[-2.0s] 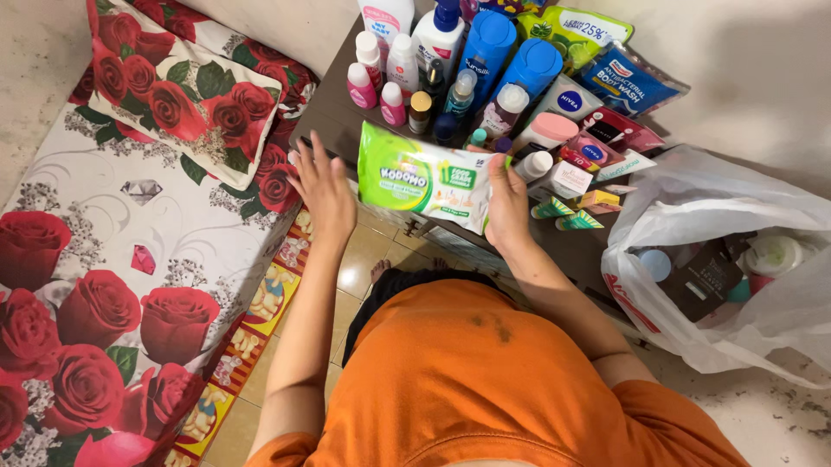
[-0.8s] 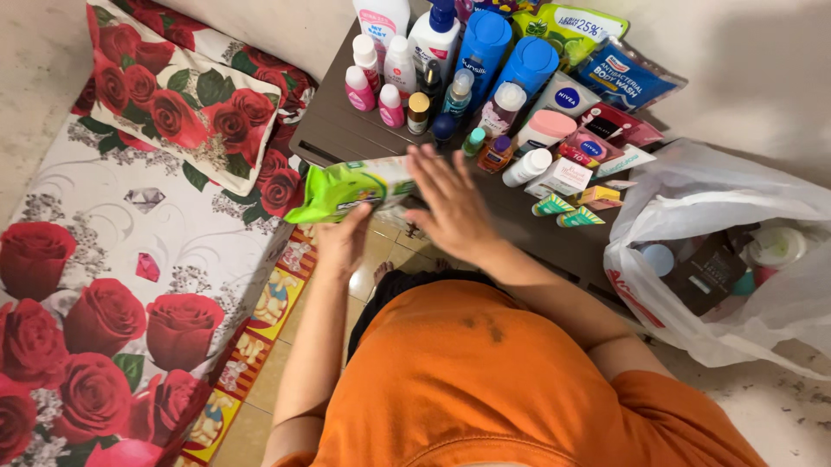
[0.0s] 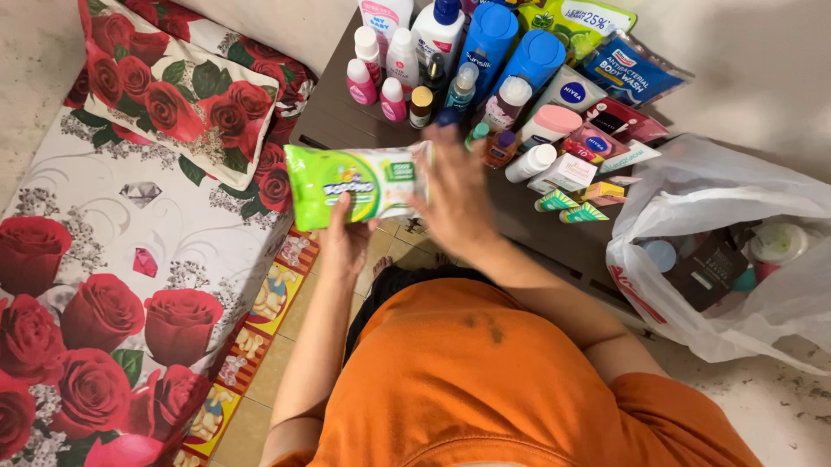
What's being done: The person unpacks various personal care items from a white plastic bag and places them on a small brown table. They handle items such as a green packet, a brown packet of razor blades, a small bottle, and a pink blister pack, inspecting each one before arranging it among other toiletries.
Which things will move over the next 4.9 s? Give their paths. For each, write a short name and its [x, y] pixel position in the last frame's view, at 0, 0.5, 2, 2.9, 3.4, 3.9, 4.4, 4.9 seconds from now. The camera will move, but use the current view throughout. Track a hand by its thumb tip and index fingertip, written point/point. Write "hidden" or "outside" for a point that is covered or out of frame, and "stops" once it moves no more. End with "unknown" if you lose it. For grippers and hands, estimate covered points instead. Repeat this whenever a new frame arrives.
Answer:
green Kodomo wipes packet: [358, 184] [364, 191] [392, 197] [345, 149] [353, 142] stops
left hand: [347, 192]/[350, 178] [360, 207]/[351, 188] [399, 213]/[390, 197] [332, 142]/[332, 147] [337, 135]/[336, 150] [327, 137]/[334, 151] [439, 163]/[438, 186] [645, 300]/[648, 290]
right hand: [404, 197]/[418, 145] [416, 163]/[418, 123] [399, 242]/[378, 193] [445, 231]/[442, 202] [425, 233]/[425, 206] [433, 236]/[439, 213] [563, 246]/[573, 230] [683, 316]/[726, 312]

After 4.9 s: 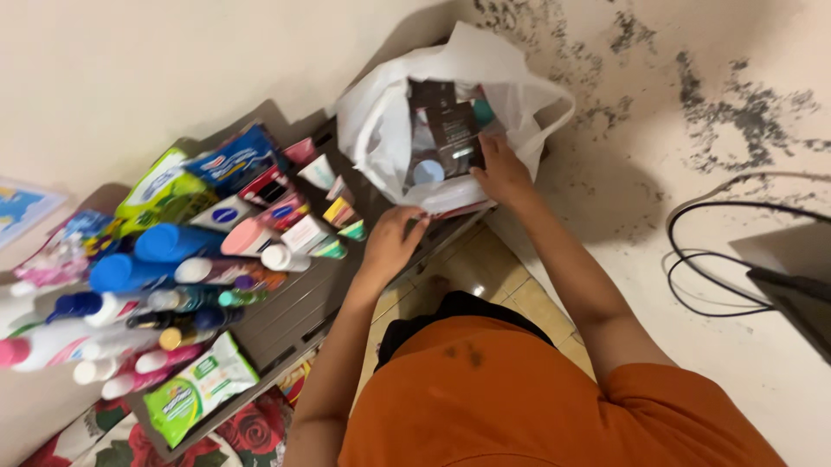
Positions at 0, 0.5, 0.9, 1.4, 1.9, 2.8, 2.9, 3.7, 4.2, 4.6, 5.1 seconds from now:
brown Barber Daily razor packet: [456, 136] [480, 123] [503, 81] [506, 59] [522, 28] [489, 67] [482, 77] [452, 88] [492, 44] [410, 161] [349, 225]
white plastic bag with red logo: [448, 126] [464, 106] [473, 86] [473, 69] [479, 72] [471, 90] [474, 98] [451, 104] [468, 75] stops
left hand: [424, 222]/[419, 212] [433, 172]/[440, 143] [447, 148]/[441, 134] [465, 130]/[461, 113] [488, 140]/[456, 105] [372, 72]/[383, 85] [368, 77]/[376, 94] [377, 87]/[338, 72] [416, 100]/[386, 74] [387, 136]/[377, 126] [340, 234]/[352, 200]
right hand: [472, 170]/[484, 132] [484, 135]/[495, 90] [506, 93]/[519, 53] [522, 83]/[528, 55] [529, 51]/outside [508, 101]/[515, 33] [505, 111]/[511, 38] [490, 117]/[474, 59] [508, 101]/[508, 74] [455, 192]/[443, 178] [413, 235]/[401, 224]

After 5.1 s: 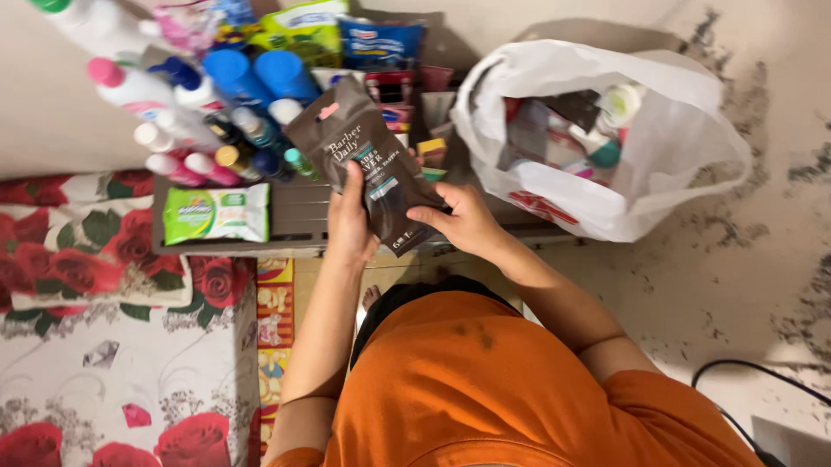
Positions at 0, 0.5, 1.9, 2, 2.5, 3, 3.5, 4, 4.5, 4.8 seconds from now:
brown Barber Daily razor packet: [367, 166] [315, 199] [92, 254] [78, 254] [159, 258] [221, 297] [205, 305] [209, 277] [181, 266] [162, 246]
left hand: [351, 164]/[385, 147] [293, 217]/[318, 203] [44, 270]/[97, 227] [29, 274]/[79, 229] [146, 269]/[162, 243] [205, 303]/[221, 261] [200, 302]/[232, 294] [188, 267]/[218, 256] [143, 261]/[183, 251] [122, 260]/[161, 242]
right hand: [413, 216]/[411, 199] [276, 228]/[257, 200] [188, 330]/[153, 284] [216, 305]/[190, 277] [220, 243]/[233, 249] [159, 283]/[115, 241] [173, 270]/[189, 262] [144, 271]/[119, 261] [173, 245]/[159, 198] [156, 326]/[125, 277]

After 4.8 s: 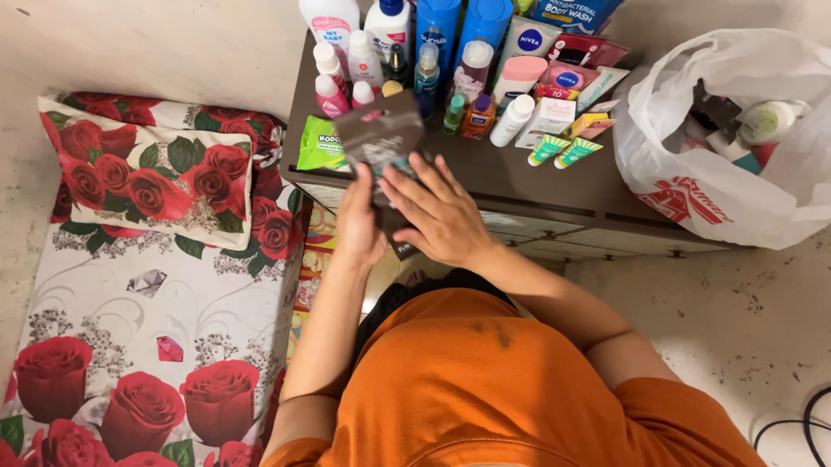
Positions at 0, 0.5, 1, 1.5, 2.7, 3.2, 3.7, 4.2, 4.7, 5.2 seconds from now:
brown Barber Daily razor packet: [393, 166] [409, 180] [413, 206] [416, 209] [392, 203] [388, 117] [353, 137] [373, 136] [417, 168] [437, 147]
left hand: [360, 169]/[388, 162] [384, 176]/[408, 168] [421, 198]/[404, 183] [402, 182]/[404, 187] [341, 167]/[375, 176] [318, 147]/[329, 137] [355, 158]/[359, 150] [374, 158]/[379, 150] [423, 208]/[428, 203] [413, 189]/[405, 162]
right hand: [390, 238]/[384, 181] [430, 186]/[443, 183] [426, 204]/[437, 196] [431, 177]/[429, 165] [432, 180]/[418, 157] [455, 141]/[450, 141] [426, 186]/[421, 178] [451, 189]/[445, 188] [436, 185]/[431, 174] [448, 166]/[446, 158]

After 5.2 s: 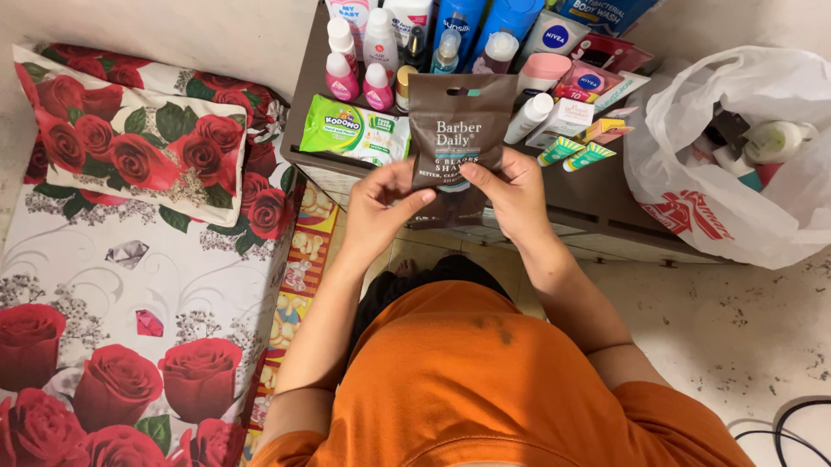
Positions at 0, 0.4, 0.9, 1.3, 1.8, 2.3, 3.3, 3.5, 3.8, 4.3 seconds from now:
brown Barber Daily razor packet: [456, 150] [456, 147] [414, 124] [414, 116] [373, 140] [433, 172] [436, 180] [437, 187] [434, 187] [440, 201]
left hand: [430, 194]/[422, 164] [430, 181]/[421, 151] [405, 157]/[399, 166] [405, 156]/[395, 149] [381, 151]/[393, 147] [434, 187]/[437, 195] [436, 188]/[433, 180] [430, 177]/[427, 175] [428, 178]/[426, 172] [438, 187]/[437, 178]
right hand: [466, 170]/[464, 161] [465, 158]/[462, 146] [439, 203]/[438, 199] [439, 191]/[443, 178] [425, 236]/[428, 192] [442, 165]/[441, 154] [441, 171]/[443, 158] [443, 175]/[444, 160] [484, 147]/[482, 152] [474, 149]/[483, 154]

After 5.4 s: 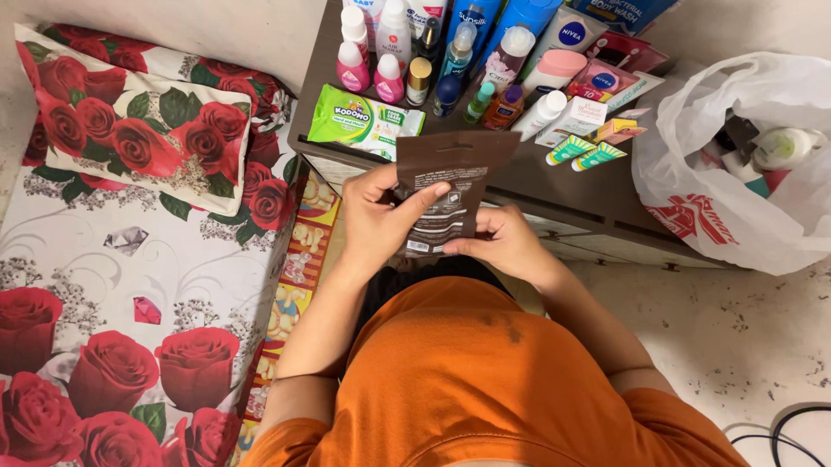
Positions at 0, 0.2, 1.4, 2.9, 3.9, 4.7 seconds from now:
brown Barber Daily razor packet: [445, 192] [445, 183] [444, 186] [456, 143] [397, 153] [383, 168]
left hand: [441, 188]/[439, 170] [439, 184]/[437, 166] [435, 178]/[433, 167] [452, 228]/[426, 133] [456, 201]/[442, 176] [406, 208]/[413, 205]
right hand: [452, 247]/[443, 231] [470, 240]/[472, 235] [445, 239]/[440, 215] [462, 212]/[463, 168] [446, 198]/[437, 164] [394, 229]/[378, 185]

